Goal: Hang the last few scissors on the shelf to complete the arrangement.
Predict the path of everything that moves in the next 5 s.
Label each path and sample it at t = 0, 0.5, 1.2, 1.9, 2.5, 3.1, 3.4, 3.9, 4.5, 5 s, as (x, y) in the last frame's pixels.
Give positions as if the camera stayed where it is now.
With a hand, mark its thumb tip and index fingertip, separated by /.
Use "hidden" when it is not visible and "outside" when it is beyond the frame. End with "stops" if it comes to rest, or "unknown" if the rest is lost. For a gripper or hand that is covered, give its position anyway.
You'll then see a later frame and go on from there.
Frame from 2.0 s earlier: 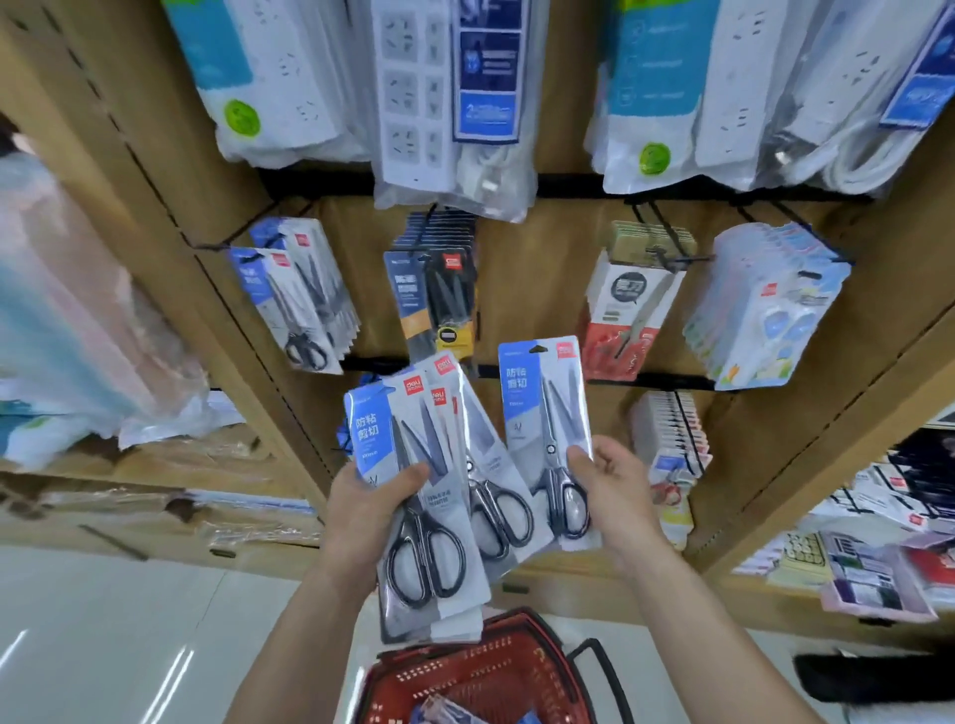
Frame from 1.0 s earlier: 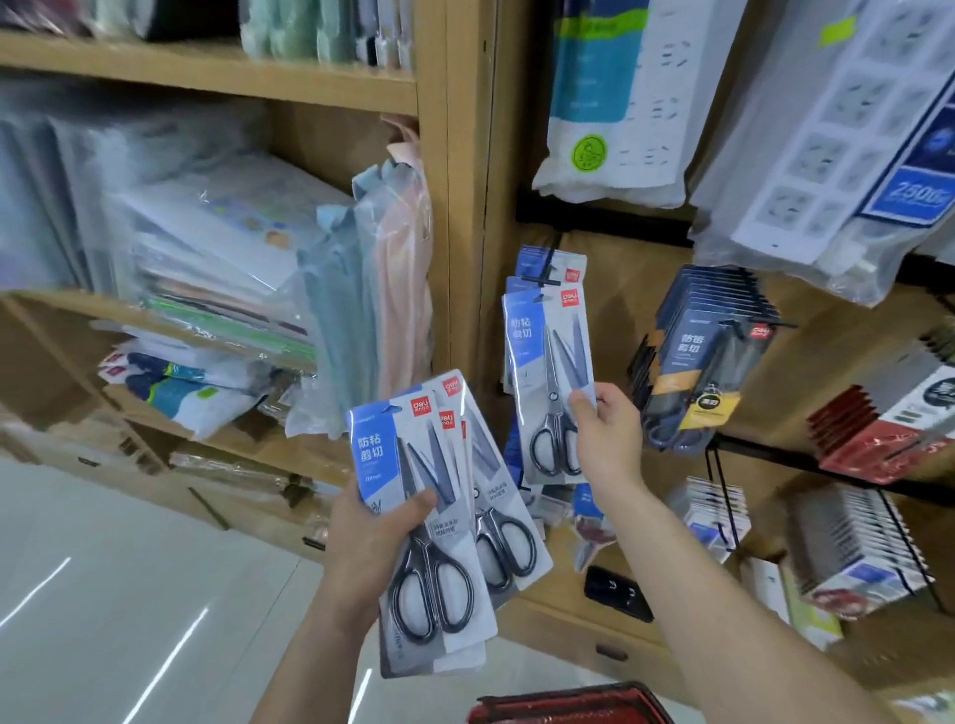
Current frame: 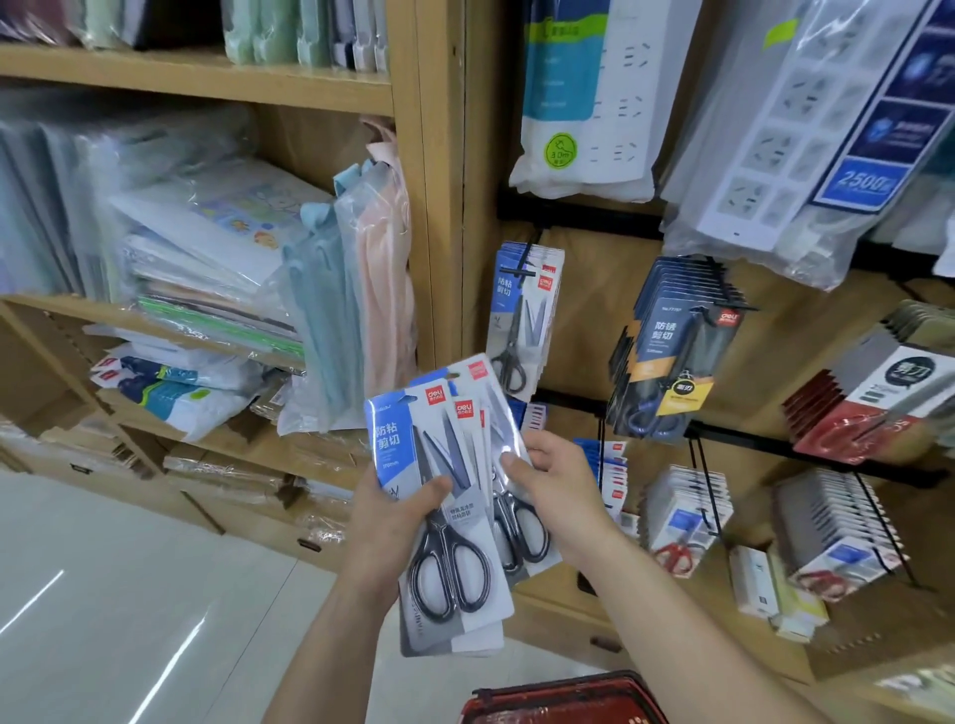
black scissors in blue-white card pack: (507, 466) (528, 382) (524, 332) (521, 327) (521, 327) hidden hidden hidden hidden hidden
black scissors in blue-white card pack: hidden (447, 494) (436, 477) (487, 474) (511, 439) (507, 343) (513, 332) stops
black scissors in blue-white card pack: hidden hidden hidden hidden (450, 477) (432, 469) (447, 471) (483, 478) (485, 481) (509, 427)
black scissors in blue-white card pack: hidden hidden hidden hidden (433, 484) (420, 480) (435, 479) (462, 482) (461, 488) (441, 486)
black scissors in blue-white card pack: (436, 511) (401, 513) (398, 511) (430, 515) (399, 498) (387, 498) (400, 494) (419, 486) (408, 477) (381, 477)
left hand: (446, 483)/(438, 460) (406, 487)/(396, 467) (405, 483)/(396, 463) (436, 486)/(424, 465) (410, 465)/(397, 447) (398, 468)/(382, 450) (412, 467)/(398, 448) (433, 464)/(417, 440) (421, 461)/(409, 443) (396, 460)/(384, 443)
right hand: (505, 454)/(496, 443) (552, 377)/(550, 369) (540, 347)/(570, 350) (463, 480)/(476, 465) (537, 413)/(530, 420) (539, 335)/(538, 351) (516, 374)/(520, 374) (465, 473)/(472, 457) (497, 451)/(488, 453) (541, 403)/(535, 404)

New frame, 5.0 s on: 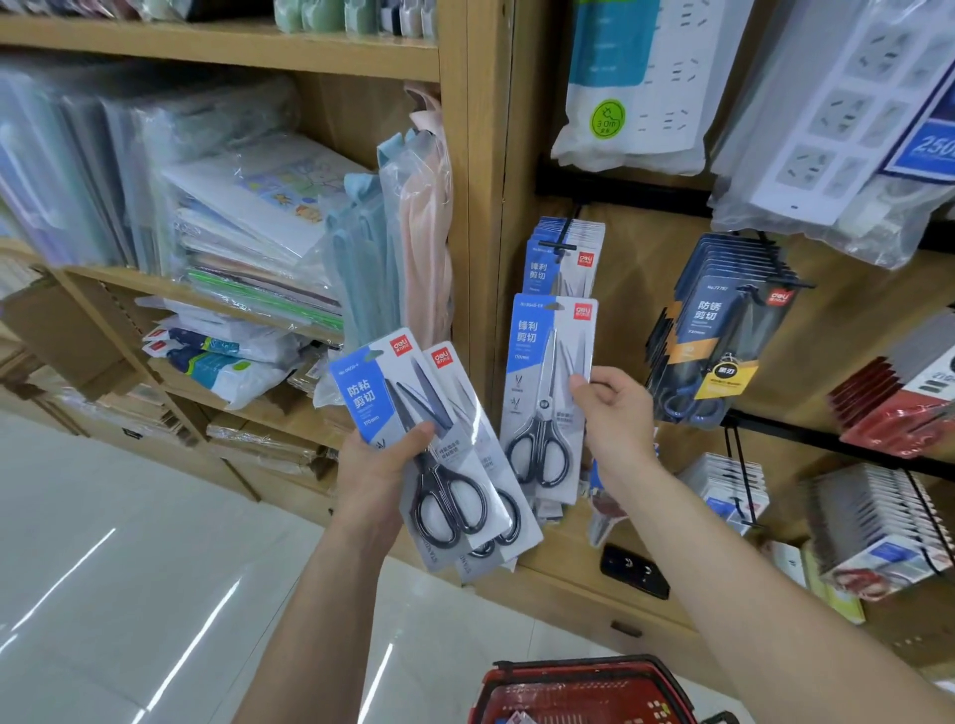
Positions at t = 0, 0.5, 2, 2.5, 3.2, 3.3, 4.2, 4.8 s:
black scissors in blue-white card pack: (545, 400) (556, 345) (564, 242) hidden hidden hidden hidden hidden
black scissors in blue-white card pack: (475, 455) (476, 457) (558, 354) (551, 344) (560, 313) (557, 306) hidden hidden
black scissors in blue-white card pack: (416, 445) (420, 448) (440, 446) (437, 445) (461, 433) (471, 428) (558, 338) (547, 316)
left hand: (431, 428)/(419, 413) (430, 431)/(416, 415) (460, 425)/(439, 411) (440, 422)/(436, 412) (456, 416)/(457, 406) (467, 415)/(465, 403) (485, 403)/(475, 389) (526, 486)/(510, 467)
right hand: (575, 379)/(569, 380) (586, 321)/(582, 326) (572, 347)/(563, 350) (566, 336)/(571, 369) (569, 339)/(588, 350) (543, 371)/(550, 370) (572, 325)/(572, 332) (582, 467)/(594, 467)

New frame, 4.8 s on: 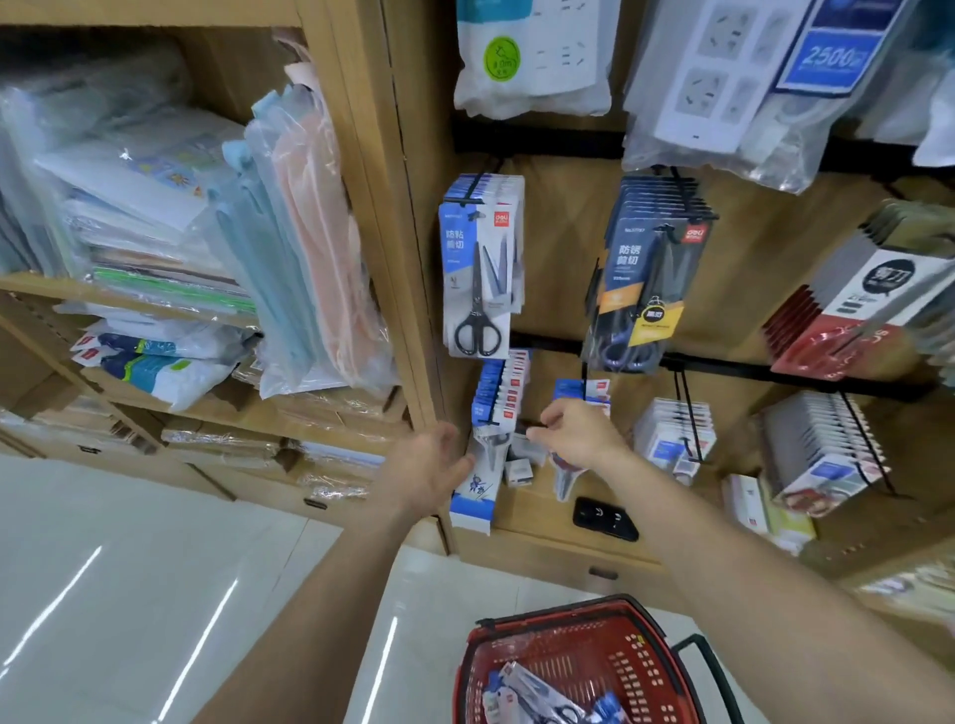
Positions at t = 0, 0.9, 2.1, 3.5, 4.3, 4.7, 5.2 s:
light blue children's scissors pack: hidden (536, 715) outside outside (554, 691) (572, 700) outside
black scissors in blue-white card pack: hidden (564, 698) (548, 719) outside (598, 723) (598, 718) outside
black scissors in blue-white card pack: hidden hidden hidden outside (559, 719) outside outside
left hand: (469, 454)/(454, 438) (537, 715)/(520, 693) outside (553, 722)/(551, 705) (561, 694)/(552, 656) (575, 711)/(562, 672) outside/(552, 680)
right hand: (527, 430)/(541, 428) (611, 694)/(618, 684) outside/(540, 720) outside/(592, 719) (586, 722)/(592, 705) (592, 715)/(593, 697) (587, 722)/(589, 702)

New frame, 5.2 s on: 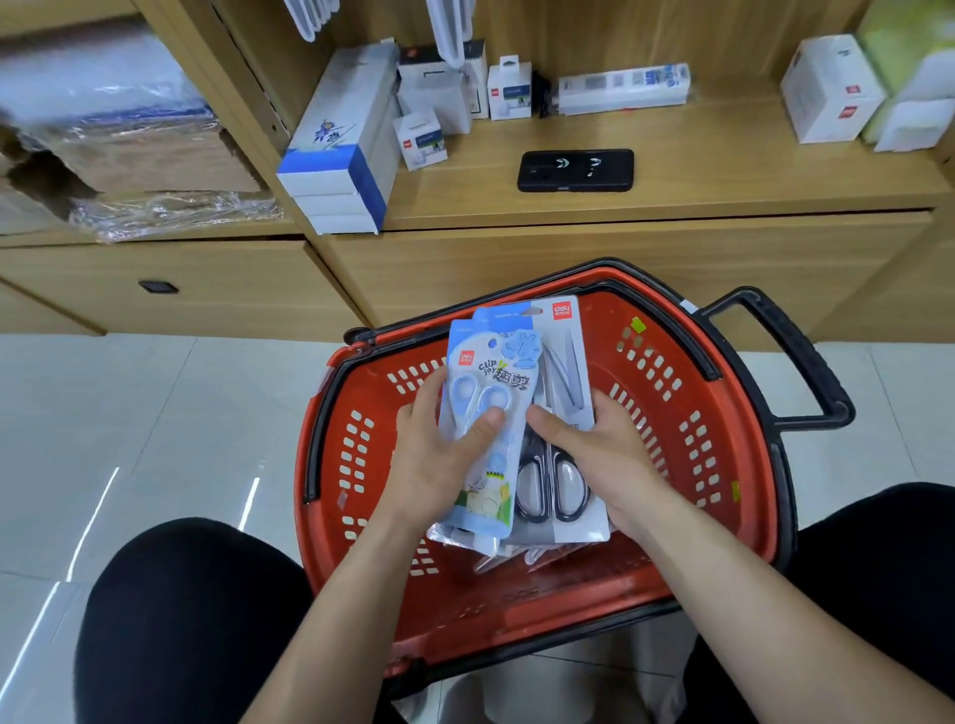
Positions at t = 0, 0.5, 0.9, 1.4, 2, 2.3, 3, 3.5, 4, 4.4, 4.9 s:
light blue children's scissors pack: (486, 428) (489, 435) (550, 397) (556, 388) (538, 396) (555, 393) (597, 377) (608, 294) outside hidden hidden
black scissors in blue-white card pack: (557, 422) (567, 430) (569, 444) (571, 432) (549, 443) (529, 443) (494, 379) (417, 112) hidden hidden hidden
black scissors in blue-white card pack: (482, 454) (483, 445) (484, 438) (480, 433) (473, 397) (454, 412) (435, 347) (332, 121) hidden hidden hidden
black scissors in blue-white card pack: hidden hidden hidden hidden (442, 351) (462, 316) (480, 256) outside hidden hidden hidden
left hand: (509, 400)/(460, 367) (494, 426)/(466, 412) (484, 433)/(475, 410) (488, 449)/(462, 400) (455, 389)/(464, 366) (457, 376)/(463, 362) (481, 355)/(462, 319) (409, 140)/(373, 82) unknown
right hand: (527, 410)/(535, 390) (520, 425)/(530, 388) (560, 401)/(561, 379) (576, 391)/(566, 371) (558, 402)/(544, 379) (572, 396)/(562, 375) (604, 356)/(601, 338) (622, 125)/(625, 132) unknown

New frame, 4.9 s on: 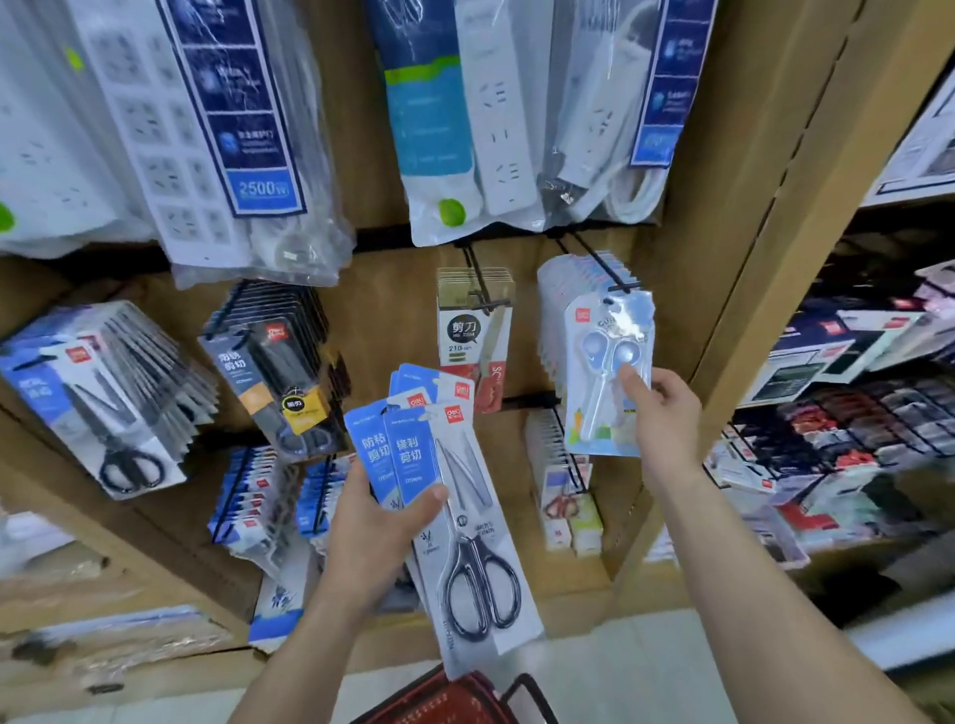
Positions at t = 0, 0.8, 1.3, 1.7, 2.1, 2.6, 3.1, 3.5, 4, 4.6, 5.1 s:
light blue children's scissors pack: (607, 373) (606, 332) (606, 332) (606, 332) hidden hidden hidden hidden hidden hidden hidden
black scissors in blue-white card pack: (463, 534) (396, 536) (263, 559) (61, 530) (44, 462) (8, 443) (8, 443) hidden hidden hidden hidden
black scissors in blue-white card pack: (385, 481) (323, 498) (191, 575) outside outside outside outside (9, 452) outside hidden hidden
black scissors in blue-white card pack: (433, 391) (362, 400) (124, 550) outside outside outside outside outside outside outside (49, 443)
black scissors in blue-white card pack: hidden hidden (196, 527) outside outside outside outside outside outside outside outside
left hand: (440, 491)/(418, 455) (385, 493)/(362, 458) (217, 549)/(185, 513) outside outside outside outside outside outside outside outside
right hand: (629, 371)/(629, 385) (390, 557)/(404, 517) (265, 566)/(292, 537) (112, 525)/(112, 512) (77, 455)/(92, 447) outside/(30, 544) (40, 533)/(57, 498) (75, 454)/(87, 430) outside (73, 501)/(91, 471) (105, 468)/(145, 449)

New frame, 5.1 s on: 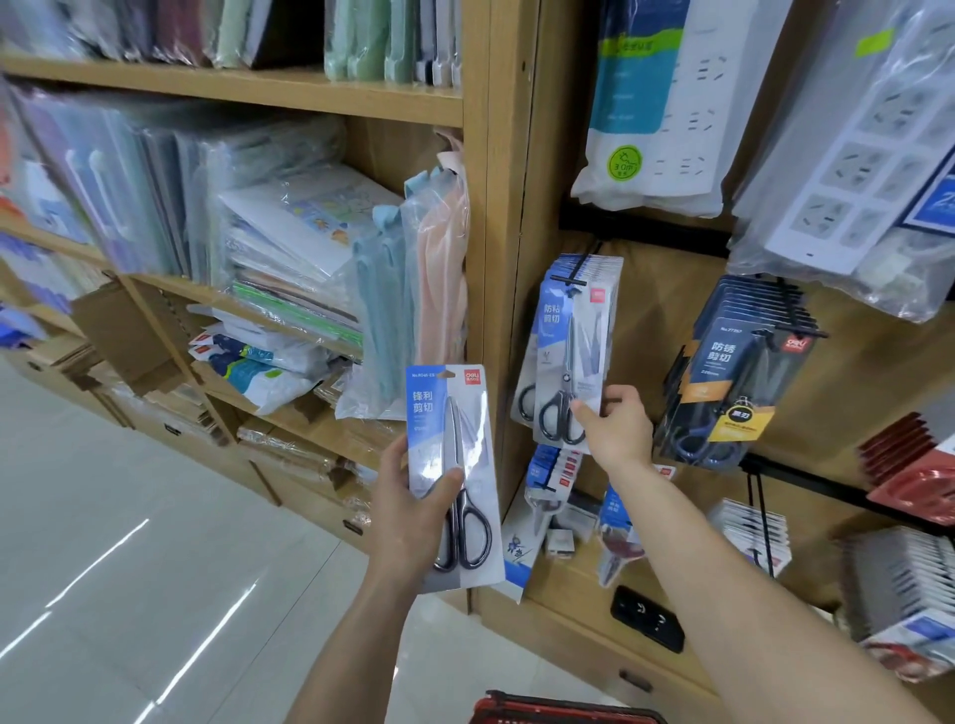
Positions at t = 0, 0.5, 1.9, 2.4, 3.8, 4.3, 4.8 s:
black scissors in blue-white card pack: (570, 363) (574, 341) hidden hidden hidden hidden hidden
black scissors in blue-white card pack: (454, 476) (511, 437) (561, 338) hidden hidden hidden hidden
left hand: (461, 467)/(426, 431) (496, 458)/(484, 423) (537, 635)/(522, 600) outside outside outside outside
right hand: (573, 397)/(595, 393) (520, 478)/(528, 444) (613, 635)/(627, 621) outside outside outside outside

